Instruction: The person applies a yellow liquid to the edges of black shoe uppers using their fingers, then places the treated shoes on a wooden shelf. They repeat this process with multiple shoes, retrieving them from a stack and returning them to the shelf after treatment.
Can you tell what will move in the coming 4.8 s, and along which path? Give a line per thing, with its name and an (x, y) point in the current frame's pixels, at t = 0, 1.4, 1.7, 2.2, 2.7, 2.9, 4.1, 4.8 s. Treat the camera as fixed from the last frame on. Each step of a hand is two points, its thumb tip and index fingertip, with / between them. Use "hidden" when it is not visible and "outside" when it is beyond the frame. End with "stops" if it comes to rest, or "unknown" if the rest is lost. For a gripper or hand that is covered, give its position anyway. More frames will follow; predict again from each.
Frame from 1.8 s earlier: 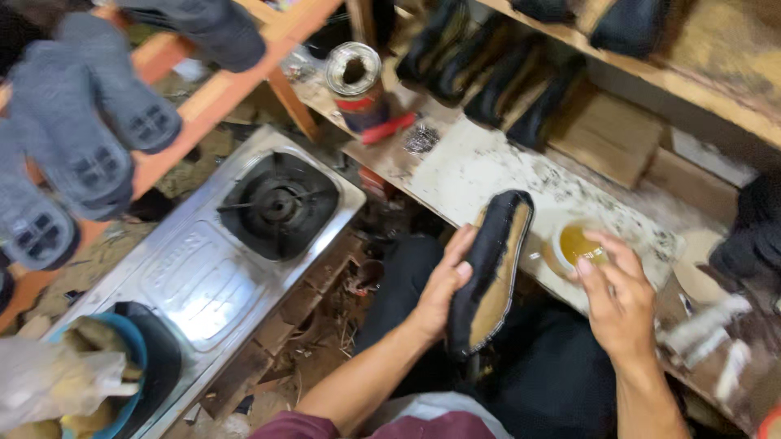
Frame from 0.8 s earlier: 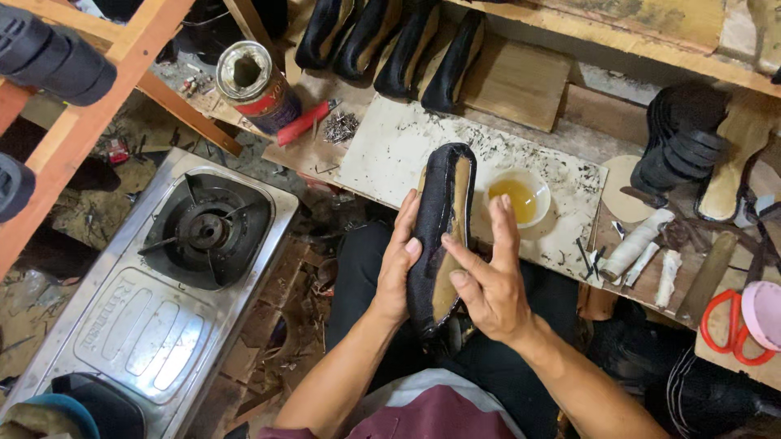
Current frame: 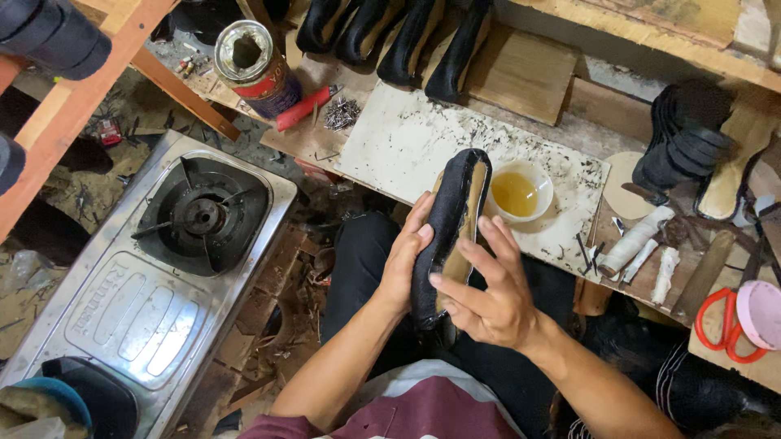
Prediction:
black shoe upper on wooden last: (450, 238) (449, 234) (447, 237) (446, 242) (439, 243) (441, 243) (434, 242) (436, 253)
left hand: (425, 228)/(437, 196) (423, 225)/(445, 189) (423, 224)/(450, 193) (425, 225)/(454, 196) (420, 224)/(447, 203) (421, 223)/(448, 212) (404, 215)/(441, 218) (414, 223)/(444, 231)
right hand: (447, 296)/(435, 274) (434, 303)/(425, 269) (450, 300)/(435, 277) (444, 283)/(431, 262) (436, 309)/(420, 292) (431, 309)/(417, 292) (496, 215)/(505, 216) (417, 315)/(399, 302)

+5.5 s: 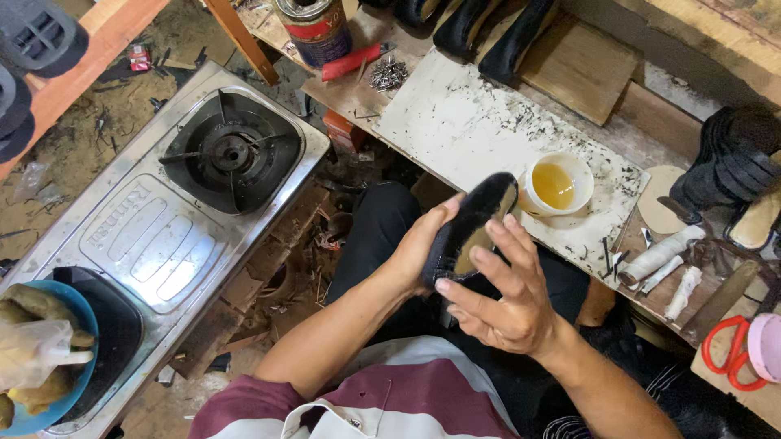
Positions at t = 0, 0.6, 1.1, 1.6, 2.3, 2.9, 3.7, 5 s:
black shoe upper on wooden last: (470, 232) (472, 224) (469, 233) (470, 236) (478, 230) (452, 207) (444, 253) (465, 263)
left hand: (454, 203)/(486, 199) (451, 208)/(465, 178) (443, 202)/(480, 208) (443, 202)/(480, 207) (436, 229)/(469, 187) (378, 222)/(439, 215) (420, 215)/(459, 221) (457, 229)/(487, 219)
right hand: (449, 308)/(440, 290) (471, 280)/(462, 256) (444, 303)/(437, 284) (454, 307)/(447, 288) (502, 266)/(504, 235) (499, 277)/(558, 208) (547, 223)/(540, 223) (504, 238)/(500, 218)

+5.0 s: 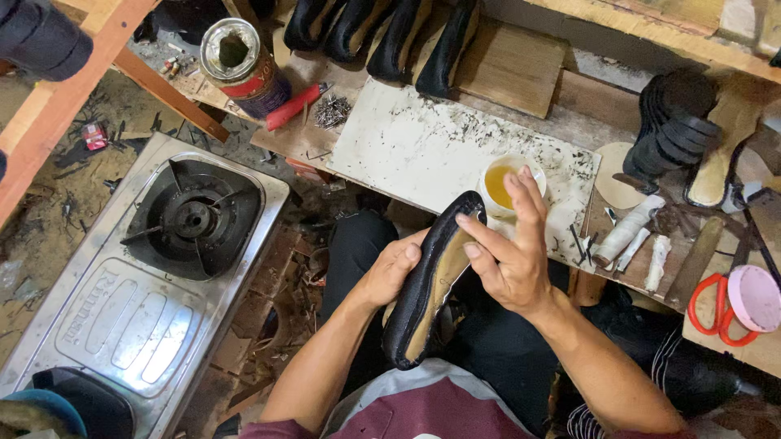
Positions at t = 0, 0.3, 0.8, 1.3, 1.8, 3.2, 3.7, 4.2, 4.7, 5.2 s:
black shoe upper on wooden last: (433, 278) (430, 278) (391, 241) (419, 263) (424, 250) (606, 47) outside outside stops
left hand: (415, 249)/(448, 229) (413, 242)/(445, 230) (362, 227)/(394, 211) (383, 251)/(427, 229) (388, 235)/(429, 222) outside outside outside outside (392, 261)/(404, 256)
right hand: (461, 248)/(454, 230) (449, 257)/(440, 239) (503, 204)/(514, 199) (469, 234)/(451, 204) (462, 240)/(453, 208) (587, 127)/(686, 94) outside (509, 150)/(589, 102) (473, 271)/(497, 233) (466, 282)/(480, 248)

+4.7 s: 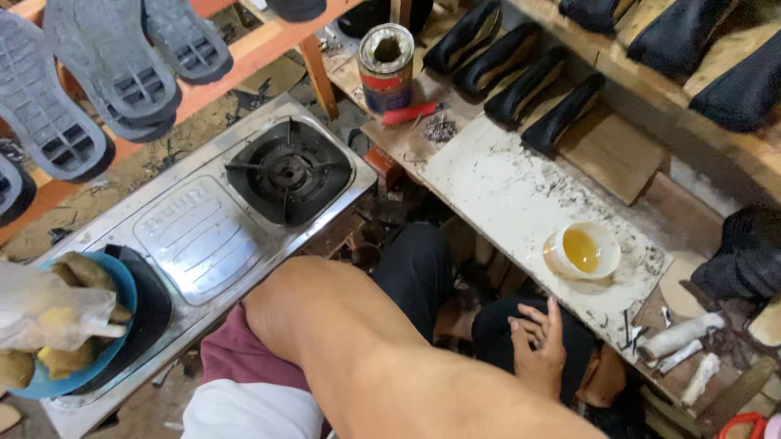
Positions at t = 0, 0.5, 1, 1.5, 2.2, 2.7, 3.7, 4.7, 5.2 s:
left hand: outside (493, 279)/(499, 281) (458, 303)/(438, 306) (452, 298)/(432, 302) (450, 293)/(431, 298) (451, 288)/(432, 293) (461, 291)/(442, 294) (460, 295)/(445, 292) unknown
right hand: (514, 327)/(550, 301) (504, 334)/(529, 309) (741, 347)/(774, 333) outside outside outside (515, 364)/(528, 348) (529, 351)/(540, 333) unknown

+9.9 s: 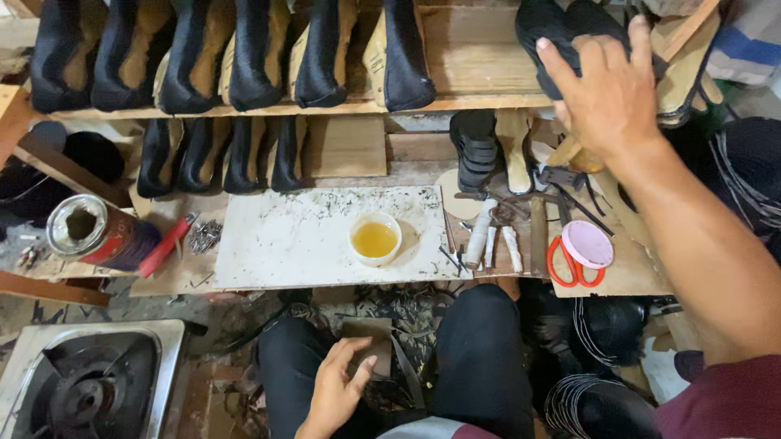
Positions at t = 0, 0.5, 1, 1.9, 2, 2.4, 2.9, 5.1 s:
stack of black rubber soles: (549, 43) (525, 137) (462, 263) (467, 286) (466, 284) (468, 282) (424, 184) (417, 138)
stack of black rubber soles: (607, 30) (607, 30) (607, 30) (519, 196) (499, 193) (463, 259) (424, 160) (414, 122)
left hand: (373, 360)/(369, 342) (442, 263)/(451, 237) (457, 262)/(461, 247) (431, 252)/(464, 254) (421, 250)/(458, 251) (460, 261)/(471, 258) (424, 154)/(432, 158) unknown
right hand: (559, 106)/(548, 48) (522, 218)/(504, 182) (580, 151)/(587, 84) (552, 221)/(583, 143) (508, 260)/(512, 208) (485, 335)/(450, 307) (461, 355)/(467, 321) unknown

